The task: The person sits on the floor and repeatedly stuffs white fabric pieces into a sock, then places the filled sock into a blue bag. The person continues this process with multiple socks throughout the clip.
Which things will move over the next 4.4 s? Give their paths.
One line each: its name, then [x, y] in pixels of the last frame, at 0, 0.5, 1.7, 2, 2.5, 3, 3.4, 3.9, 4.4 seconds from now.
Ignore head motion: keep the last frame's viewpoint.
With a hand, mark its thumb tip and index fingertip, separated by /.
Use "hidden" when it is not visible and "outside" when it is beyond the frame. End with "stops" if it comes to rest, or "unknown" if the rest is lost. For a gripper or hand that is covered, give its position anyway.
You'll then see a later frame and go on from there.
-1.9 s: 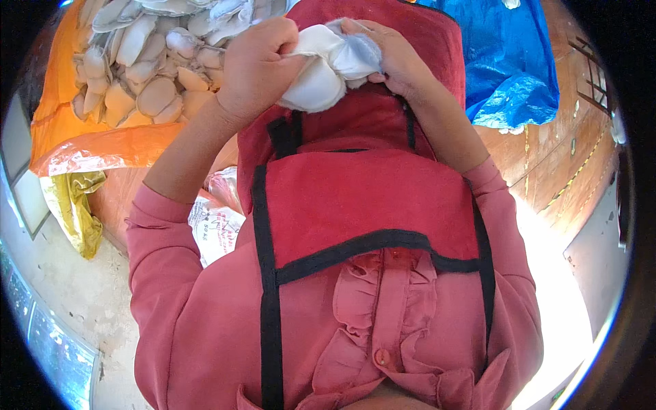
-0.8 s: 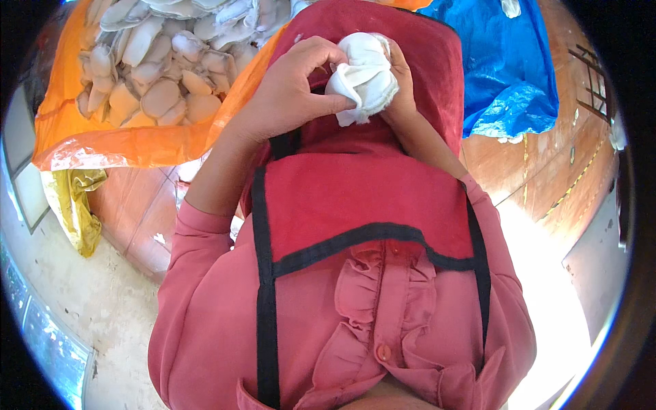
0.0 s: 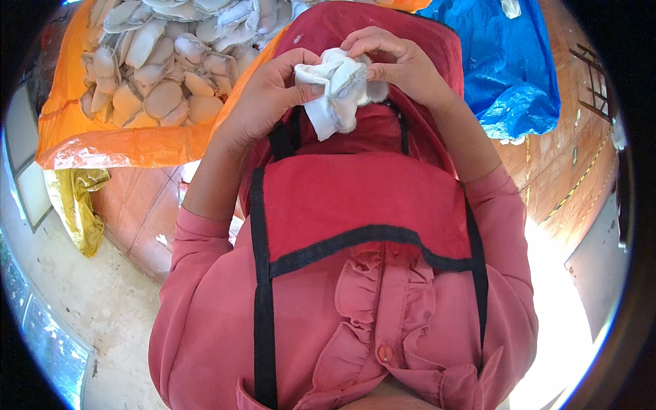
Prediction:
white and grey plush doll skin: [336, 90] [330, 110] [338, 87] [322, 85] [324, 84] [319, 78] [314, 73] [316, 68] [315, 66]
left hand: [325, 92]/[325, 70] [320, 103]/[324, 84] [317, 62]/[323, 36] [301, 50]/[303, 33] [316, 71]/[308, 63] [312, 47]/[302, 21] [292, 44]/[281, 22] [290, 40]/[269, 31] [278, 42]/[271, 29]
right hand: [364, 75]/[349, 57] [343, 111]/[335, 81] [336, 58]/[336, 45] [332, 70]/[331, 58] [329, 60]/[337, 51] [333, 67]/[334, 57] [340, 59]/[349, 51] [338, 92]/[347, 70] [359, 88]/[360, 52]

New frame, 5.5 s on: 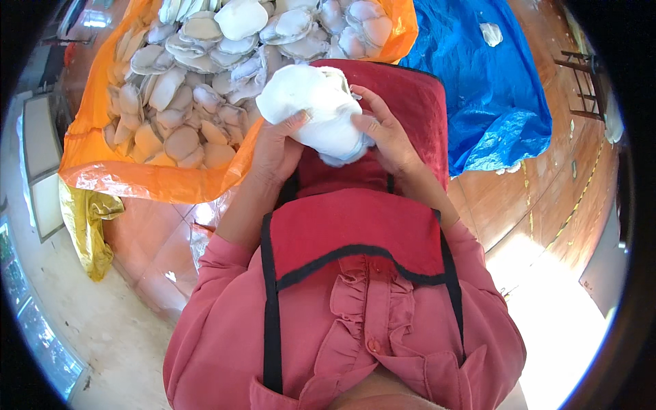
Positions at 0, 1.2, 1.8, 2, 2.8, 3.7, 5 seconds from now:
white and grey plush doll skin: [318, 113] [328, 134] [346, 136] [347, 133] [368, 134] [362, 136] [327, 92]
left hand: [302, 110]/[297, 87] [330, 141]/[319, 117] [348, 151]/[333, 129] [337, 127]/[329, 119] [351, 135]/[333, 128] [349, 119]/[341, 116] [309, 84]/[297, 70]
right hand: [353, 120]/[350, 90] [345, 117]/[345, 103] [357, 114]/[357, 101] [355, 111]/[358, 88] [360, 112]/[360, 87] [353, 114]/[367, 95] [337, 103]/[332, 82]

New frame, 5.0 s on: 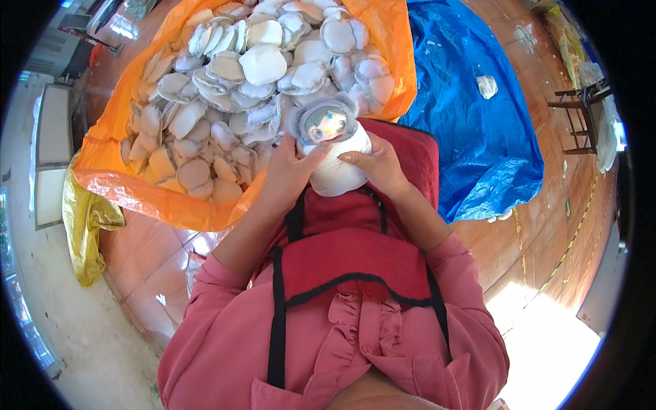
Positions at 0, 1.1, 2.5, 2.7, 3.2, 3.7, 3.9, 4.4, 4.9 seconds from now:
white and grey plush doll skin: [331, 143] [303, 163] [497, 105] stops
white inside-out plush doll skin: [176, 87] [176, 87] [176, 87] [176, 87] [176, 87] [176, 87] [175, 86] [177, 112] [195, 137]
left hand: [319, 138]/[309, 124] [318, 150]/[310, 132] [243, 151]/[242, 147] [239, 149]/[238, 148] [205, 148]/[189, 141] [196, 100]/[174, 93] [194, 92]/[182, 91] [200, 122]/[194, 118] [202, 146]/[196, 140]
right hand: [340, 156]/[338, 137] [347, 152]/[333, 142] [416, 149]/[415, 142] [394, 150]/[398, 131] [375, 129]/[375, 119] [401, 142]/[399, 136] [397, 145]/[396, 139] [394, 147]/[391, 141] [388, 153]/[386, 145]

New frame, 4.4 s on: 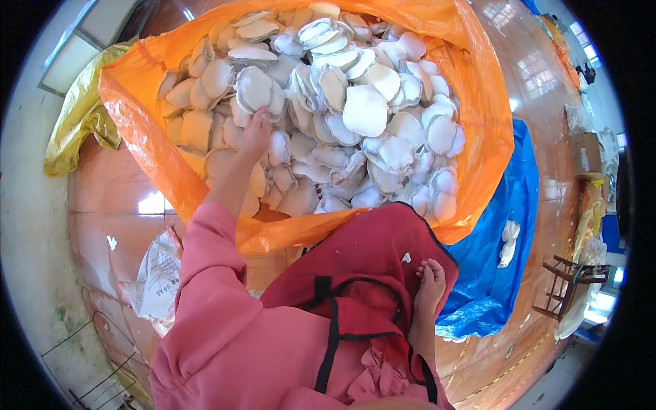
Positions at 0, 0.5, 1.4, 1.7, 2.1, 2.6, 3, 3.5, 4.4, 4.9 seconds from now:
white inside-out plush doll skin: [256, 95] [267, 146] [389, 289] [382, 287] [387, 296] [380, 291] [384, 295] stops
left hand: [267, 119]/[263, 109] [261, 152]/[256, 139] [354, 267]/[368, 243] [366, 266]/[371, 230] [368, 274]/[366, 240] [366, 282]/[377, 257] [364, 282]/[370, 257] [363, 281]/[369, 255] [363, 281]/[369, 256] [361, 277]/[365, 251]
right hand: [428, 266]/[428, 259] [423, 271]/[424, 262] [391, 277]/[399, 251] [391, 270]/[399, 257] [395, 275]/[400, 262] [384, 259]/[396, 250] [388, 272]/[399, 264] [391, 273]/[396, 267] [388, 289]/[392, 282] [395, 282]/[396, 273]

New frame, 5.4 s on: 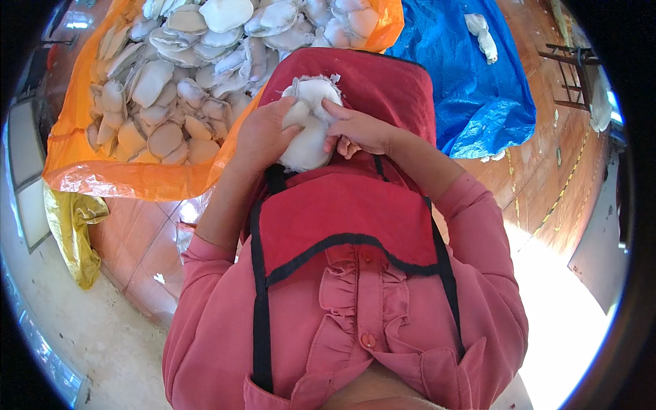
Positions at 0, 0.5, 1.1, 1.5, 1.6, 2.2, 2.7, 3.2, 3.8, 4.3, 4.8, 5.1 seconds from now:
white inside-out plush doll skin: [309, 121] [310, 122] [309, 118] [309, 120] [307, 118] [281, 116] [288, 115] [293, 119] [271, 107] [274, 105] [294, 105] [299, 108]
left hand: [299, 127]/[291, 100] [300, 127]/[288, 104] [301, 123]/[293, 97] [298, 122]/[288, 98] [296, 120]/[287, 94] [257, 99]/[278, 97] [235, 88]/[230, 72] [291, 102]/[281, 66] [250, 84]/[247, 73] [254, 83]/[247, 73] [291, 107]/[272, 81] [295, 115]/[279, 88]
right hand: [333, 132]/[324, 104] [349, 120]/[335, 96] [338, 125]/[328, 102] [344, 125]/[328, 97] [343, 125]/[324, 100] [326, 119]/[317, 80] [318, 117]/[313, 94] [310, 98]/[308, 84] [321, 82]/[312, 80] [309, 104]/[300, 101] [313, 96]/[308, 90] [319, 94]/[309, 87]

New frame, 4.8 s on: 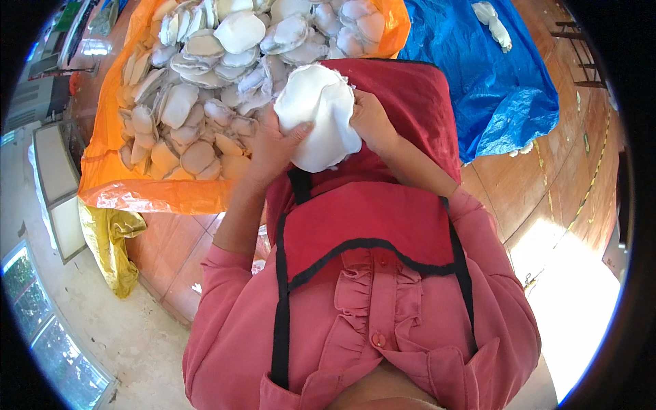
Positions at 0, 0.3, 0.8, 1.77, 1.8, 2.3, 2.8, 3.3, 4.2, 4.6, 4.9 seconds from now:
white inside-out plush doll skin: [317, 117] [322, 119] [313, 113] [314, 113] [313, 113] [298, 126] [246, 118] [246, 118] [238, 128] [257, 141] [269, 139]
left hand: [310, 121]/[290, 97] [315, 127]/[298, 103] [335, 117]/[322, 101] [314, 123]/[314, 117] [314, 126]/[313, 118] [304, 145]/[302, 142] [259, 152]/[259, 145] [247, 138]/[240, 137] [254, 156]/[253, 145] [267, 169]/[270, 157] [270, 174]/[281, 155]
right hand: [331, 107]/[327, 102] [337, 105]/[327, 100] [330, 116]/[324, 105] [321, 111]/[324, 106] [320, 112]/[323, 108] [324, 136]/[325, 135] [354, 111]/[351, 117] [300, 163]/[306, 159] [276, 100]/[271, 94] [283, 119]/[283, 112] [290, 128]/[291, 125]

